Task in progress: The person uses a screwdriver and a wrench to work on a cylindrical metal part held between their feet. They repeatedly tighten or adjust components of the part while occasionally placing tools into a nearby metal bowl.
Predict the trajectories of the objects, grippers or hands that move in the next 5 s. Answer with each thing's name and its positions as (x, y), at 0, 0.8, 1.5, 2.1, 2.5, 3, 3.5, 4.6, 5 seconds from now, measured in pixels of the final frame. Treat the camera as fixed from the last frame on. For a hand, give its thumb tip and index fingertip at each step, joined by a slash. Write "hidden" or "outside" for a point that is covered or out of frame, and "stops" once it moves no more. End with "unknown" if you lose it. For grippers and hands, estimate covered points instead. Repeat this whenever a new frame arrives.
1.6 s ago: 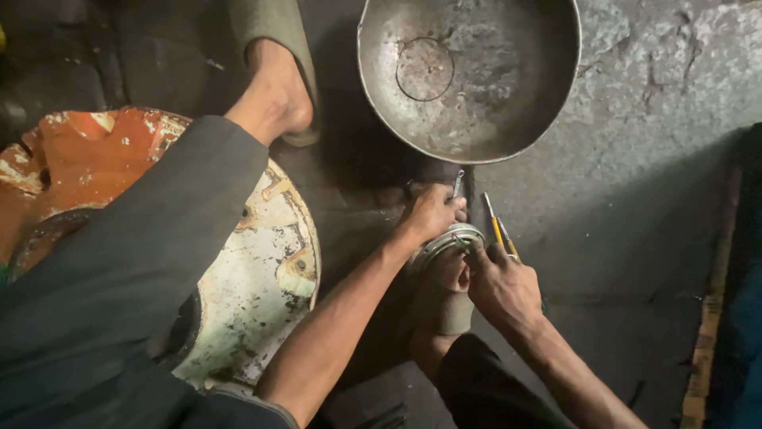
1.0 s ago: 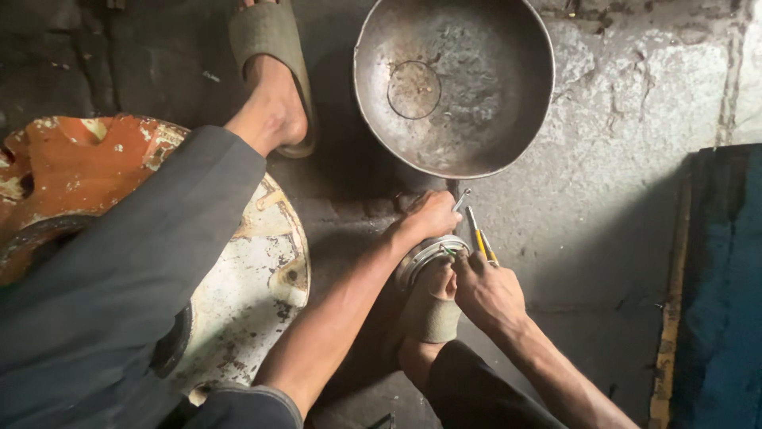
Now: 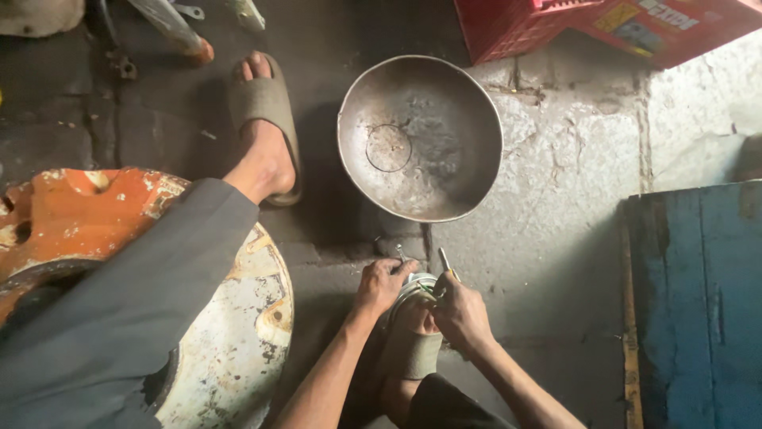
left hand: (413, 263)/(402, 266) (407, 266)/(409, 265) (402, 277)/(413, 265) (413, 275)/(415, 268) (410, 280)/(415, 277) (413, 278)/(415, 278) (411, 277)/(411, 273) (413, 278)/(416, 276) (414, 279)/(418, 277)

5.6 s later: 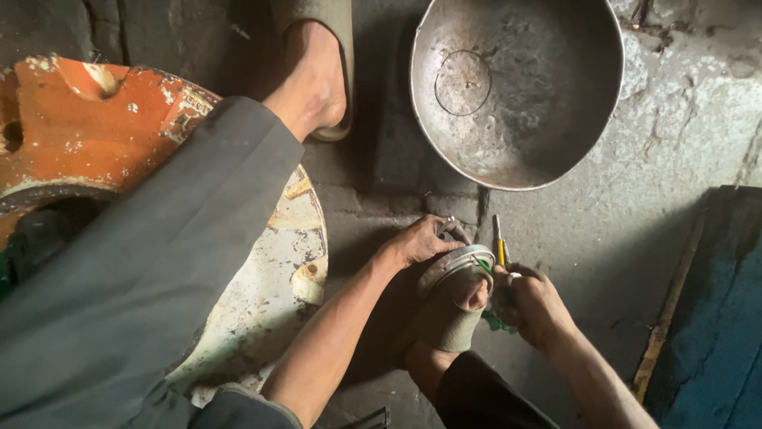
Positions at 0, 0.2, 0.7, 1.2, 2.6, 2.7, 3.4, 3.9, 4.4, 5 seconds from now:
right hand: (503, 269)/(493, 280) (490, 284)/(501, 278) (489, 274)/(502, 275) (495, 277)/(496, 273) (494, 268)/(497, 277) (485, 281)/(502, 280) (494, 269)/(497, 271) (500, 274)/(499, 274) (497, 283)/(493, 285) (484, 281)/(501, 270)

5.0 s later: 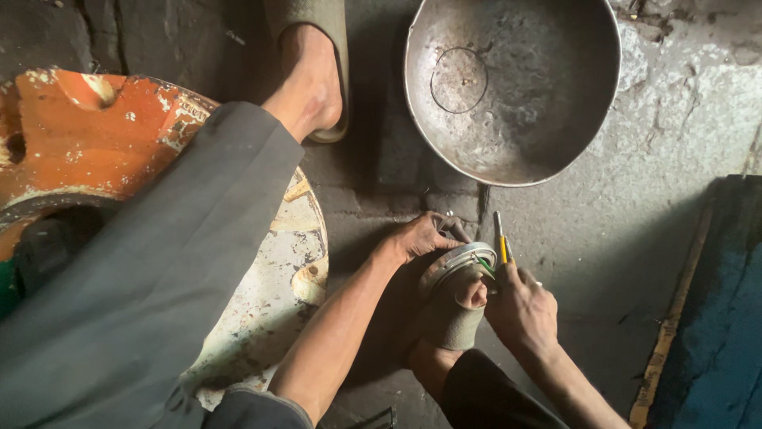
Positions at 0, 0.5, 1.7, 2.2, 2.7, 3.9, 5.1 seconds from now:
small silver wrench: (445, 222) (445, 221) (449, 218) (474, 208) (455, 223) (455, 220) (447, 230)
left hand: (464, 251)/(467, 244) (462, 250)/(465, 245) (458, 225)/(458, 207) (476, 219)/(469, 215) (464, 231)/(465, 226) (461, 224)/(455, 219) (457, 237)/(456, 227)
right hand: (485, 278)/(502, 267) (490, 286)/(498, 262) (497, 269)/(493, 280) (488, 284)/(491, 268) (491, 279)/(480, 272) (481, 273)/(484, 281) (486, 266)/(489, 288)

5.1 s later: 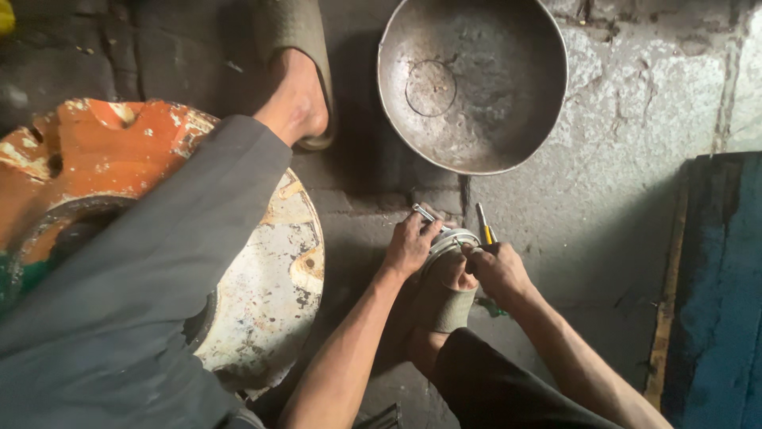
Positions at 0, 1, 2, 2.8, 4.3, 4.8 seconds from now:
small silver wrench: (431, 219) (457, 204) (455, 202) (465, 201) (446, 207) (458, 201)
left hand: (440, 225)/(439, 217) (457, 213)/(450, 211) stops
right hand: (469, 249)/(475, 271) (465, 248)/(473, 270) (467, 265)/(477, 269) (471, 261)/(478, 269) (461, 251)/(469, 257) (471, 264)/(481, 258)

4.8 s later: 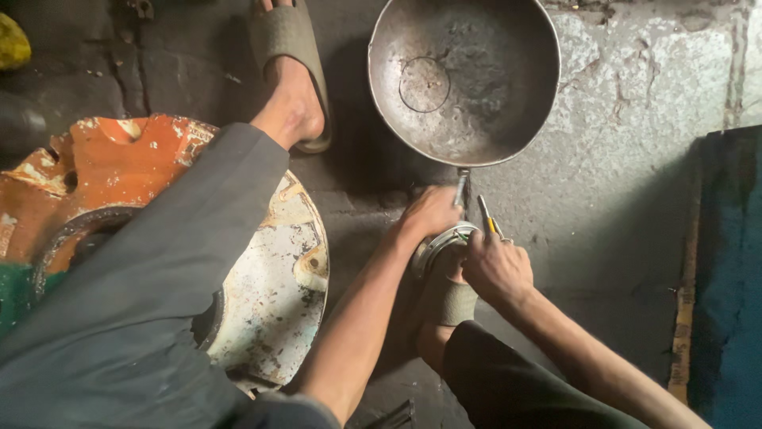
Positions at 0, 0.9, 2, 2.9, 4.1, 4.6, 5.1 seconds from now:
small silver wrench: (458, 194) (449, 195) (439, 198) (438, 199) (446, 200) (417, 218) (419, 210)
small green screwdriver: (466, 242) hidden hidden (489, 281) stops
yellow-shaft screwdriver with green handle: (499, 231) (499, 231) (515, 254) (501, 278) (500, 267) (487, 279) (492, 280)
left hand: (457, 209)/(452, 205) (454, 204)/(448, 201) (448, 209)/(440, 210) (447, 213)/(443, 215) (455, 204)/(444, 213) (428, 218)/(427, 221) (431, 211)/(424, 220)
right hand: (474, 256)/(484, 250) (469, 250)/(477, 250) (508, 260)/(509, 271) (514, 311)/(513, 284) (518, 312)/(509, 263) (494, 291)/(489, 283) (507, 302)/(496, 287)

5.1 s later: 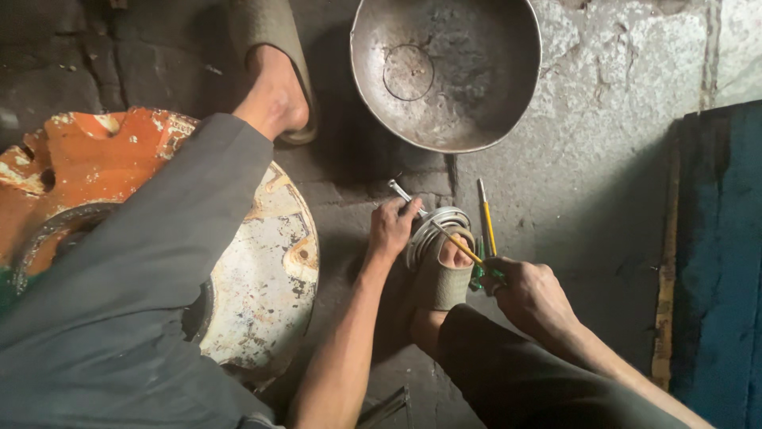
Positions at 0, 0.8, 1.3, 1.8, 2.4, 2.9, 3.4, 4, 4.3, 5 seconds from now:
small silver wrench: (407, 198) (451, 180) (431, 181) (430, 182) (457, 184) (435, 184) (434, 180) (415, 190) (405, 201) (390, 217)
yellow-shaft screwdriver with green handle: (480, 262) (484, 255) (486, 253) (473, 253) (470, 250) (470, 252) (473, 250) (469, 249) (470, 250) (496, 258)
left hand: (419, 198)/(412, 208) (448, 197)/(444, 189) (441, 195)/(434, 187) (439, 195)/(431, 200) (445, 196)/(444, 194) (440, 189)/(431, 187) (442, 180)/(429, 192) (426, 189)/(426, 190) (409, 196)/(420, 210) (380, 206)/(392, 198)
right hand: (495, 284)/(484, 270) (498, 271)/(486, 262) (502, 275)/(490, 254) (490, 287)/(488, 250) (486, 277)/(491, 248) (494, 280)/(489, 246) (493, 278)/(495, 252) (488, 279)/(492, 252) (492, 282)/(495, 254) (506, 282)/(503, 256)

